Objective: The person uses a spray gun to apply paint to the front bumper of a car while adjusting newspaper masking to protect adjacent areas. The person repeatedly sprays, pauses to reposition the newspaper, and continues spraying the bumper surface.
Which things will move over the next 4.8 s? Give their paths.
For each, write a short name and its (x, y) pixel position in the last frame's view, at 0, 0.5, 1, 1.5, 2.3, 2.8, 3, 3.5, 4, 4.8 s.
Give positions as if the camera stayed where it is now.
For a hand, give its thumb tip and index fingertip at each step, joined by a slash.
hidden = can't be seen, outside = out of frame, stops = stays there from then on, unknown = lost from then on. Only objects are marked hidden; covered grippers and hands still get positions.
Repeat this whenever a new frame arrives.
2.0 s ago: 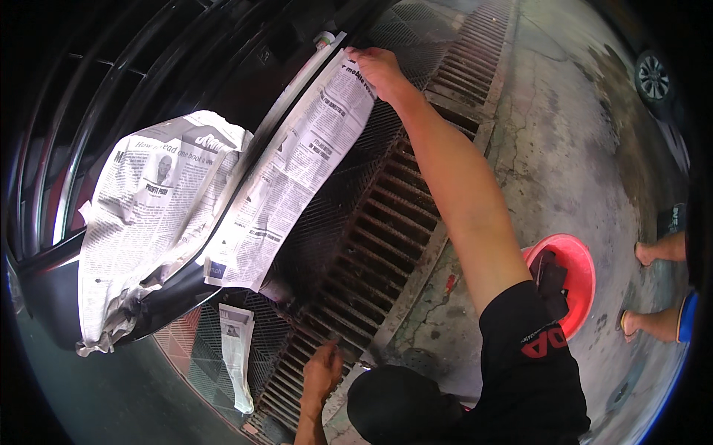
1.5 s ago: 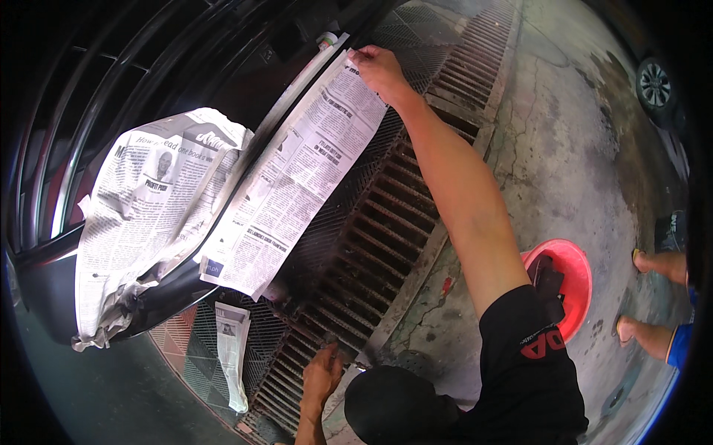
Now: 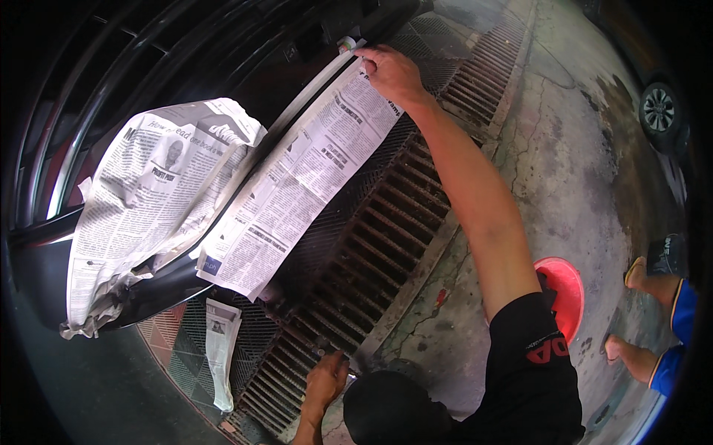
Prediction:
long newspaper strip with masking tape: (297, 178) (297, 180) (283, 172) (281, 173) (274, 179) (276, 178) stops
left hand: (346, 365)/(341, 353) (349, 366)/(344, 355) (349, 366)/(343, 355) (312, 344)/(306, 335) (220, 269)/(203, 272) (216, 255)/(202, 261) (213, 252)/(207, 257) (212, 256)/(211, 257) stops
right hand: (369, 61)/(359, 51) (369, 62)/(367, 58) (372, 67)/(371, 62) (377, 76)/(375, 70) (384, 96)/(384, 89) (387, 112)/(388, 105) (388, 121)/(389, 111) (390, 139)/(392, 131) (390, 163)/(390, 154) (386, 192)/(389, 183)

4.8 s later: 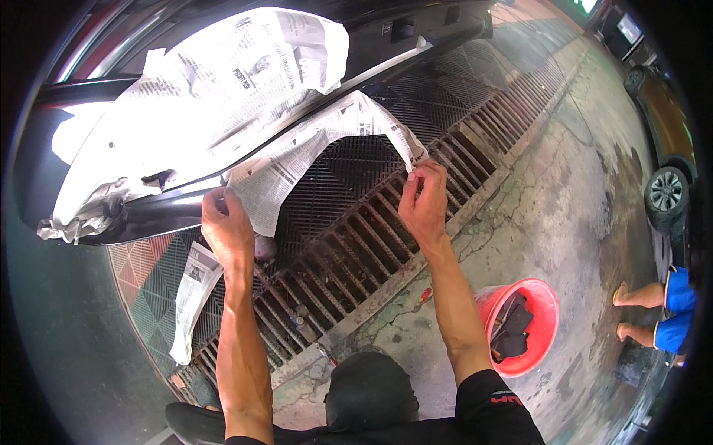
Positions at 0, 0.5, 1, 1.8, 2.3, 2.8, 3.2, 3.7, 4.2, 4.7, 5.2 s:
long newspaper strip with masking tape: (321, 129) (316, 131) (315, 136) (323, 131) (331, 132) (337, 130) (328, 135) (327, 133) (324, 135) (321, 150) (318, 163)
left hand: (227, 191)/(226, 194) (234, 188)/(231, 193) (234, 179)/(226, 185) (239, 186)/(212, 195) (382, 140)/(384, 159) (369, 173)/(368, 182) (370, 194)/(368, 202) (378, 210)/(374, 215) (382, 231)/(377, 239) (391, 256)/(384, 262) (397, 279)/(389, 282)
right hand: (412, 178)/(418, 171) (414, 178)/(419, 172) (415, 176)/(421, 171) (411, 177)/(417, 172) (381, 182)/(386, 173) (372, 214)/(383, 201) (419, 176)/(427, 158) (384, 125)/(379, 118) (357, 126)/(352, 121) (348, 132)/(339, 129) (337, 141)/(332, 135)

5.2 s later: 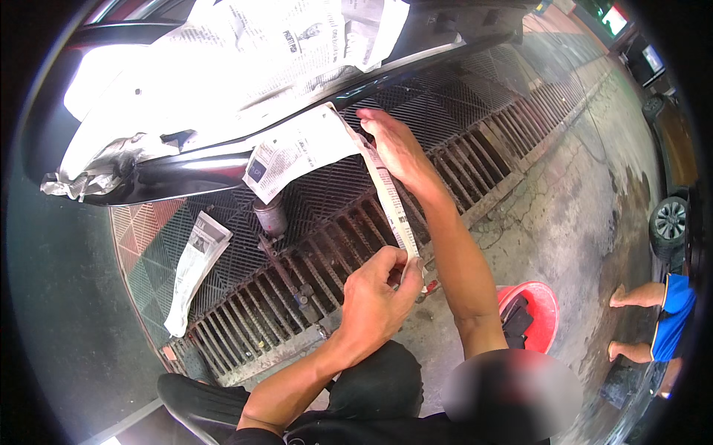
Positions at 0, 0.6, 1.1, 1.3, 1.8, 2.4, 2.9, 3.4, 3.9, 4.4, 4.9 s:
long newspaper strip with masking tape: (348, 140) (349, 173) (329, 183) (330, 196) (319, 222) (317, 230) (324, 230) (341, 247) (474, 198) (442, 221) (442, 221)
metal paint spray gun: (271, 247) (271, 247) (271, 247) (271, 247) (271, 247) (271, 247) (271, 247) (271, 247) (271, 247) (283, 240) (304, 230)
left hand: (416, 263)/(407, 266) (434, 290)/(424, 286) (448, 310)/(438, 303) (453, 318)/(441, 311) (457, 335)/(446, 328) (462, 338)/(452, 329) (470, 327)/(464, 315) (475, 338)/(469, 326) (331, 267)/(323, 262) (306, 243)/(273, 245) (323, 245)/(300, 232)
right hand: (368, 122)/(361, 116) (355, 140)/(349, 138) (362, 155)/(346, 160) (354, 164)/(341, 169) (335, 170)/(322, 185) unknown

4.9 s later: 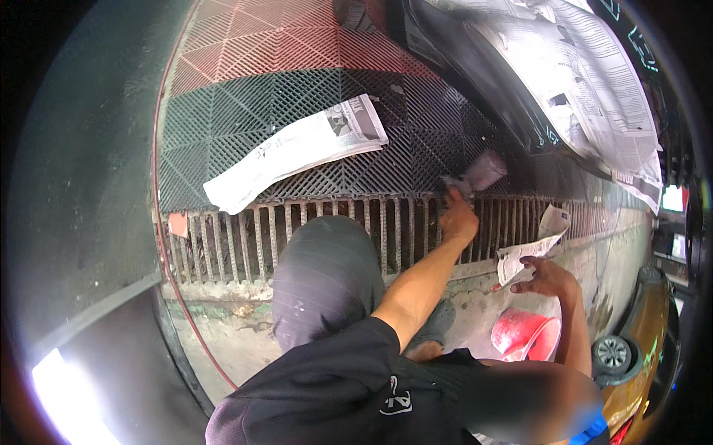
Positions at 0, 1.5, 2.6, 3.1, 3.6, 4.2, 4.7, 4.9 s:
metal paint spray gun: (461, 191) (602, 258) (636, 250) (635, 242) (632, 248) (634, 244) stops
left hand: (466, 213)/(448, 187) (525, 261)/(519, 259) (500, 234)/(493, 234) (490, 243)/(484, 237) (491, 252)/(484, 245) stops
right hand: (513, 295)/(525, 261) (591, 240)/(566, 229) (626, 233)/(605, 224) (614, 229)/(593, 221) (624, 228)/(600, 221) (624, 223)/(600, 217) stops

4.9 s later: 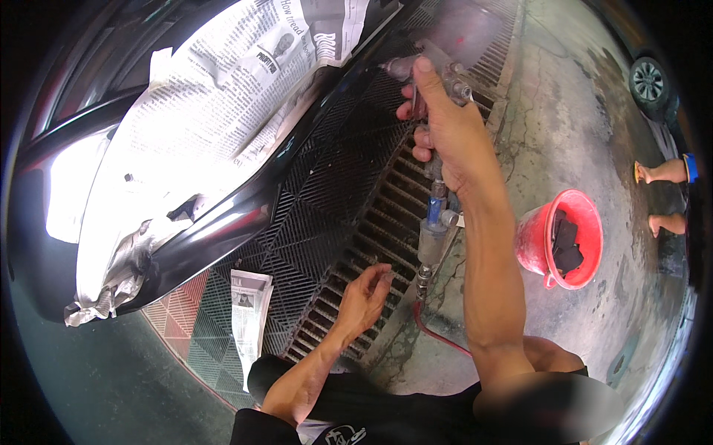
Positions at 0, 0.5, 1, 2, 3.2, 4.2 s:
metal paint spray gun: (439, 76) (435, 64) (392, 142) (464, 65) (363, 213) (337, 232)
left hand: (388, 277)/(386, 269) (389, 278)/(386, 269) (394, 283)/(393, 272) (391, 283)/(388, 274) (397, 314)/(396, 297) (385, 336)/(385, 324)
right hand: (420, 58)/(408, 97) (417, 49)/(408, 82) (374, 145)/(367, 181) (454, 48)/(437, 83) (354, 215)/(354, 221) (327, 258)/(348, 243)

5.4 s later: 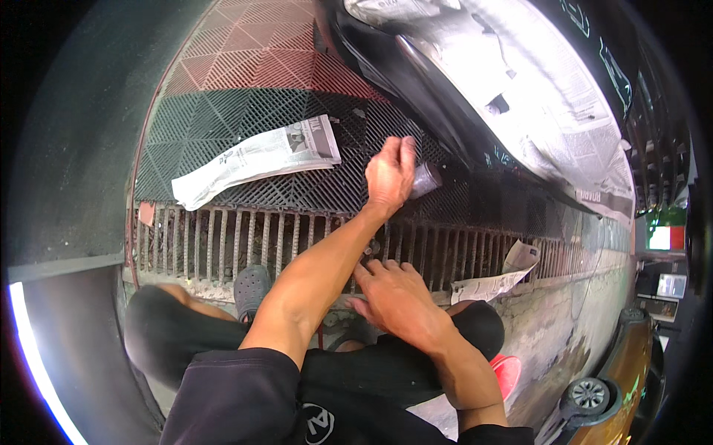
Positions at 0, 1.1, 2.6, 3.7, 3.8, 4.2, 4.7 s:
left hand: (409, 140)/(405, 152) (366, 94)/(343, 47) (380, 137)/(382, 98) unknown
right hand: (354, 301)/(360, 271) (354, 311)/(363, 270) (332, 306)/(343, 272) (329, 266)/(349, 254) (332, 273)/(355, 261) (339, 265)/(348, 259) (344, 303)/(349, 278)

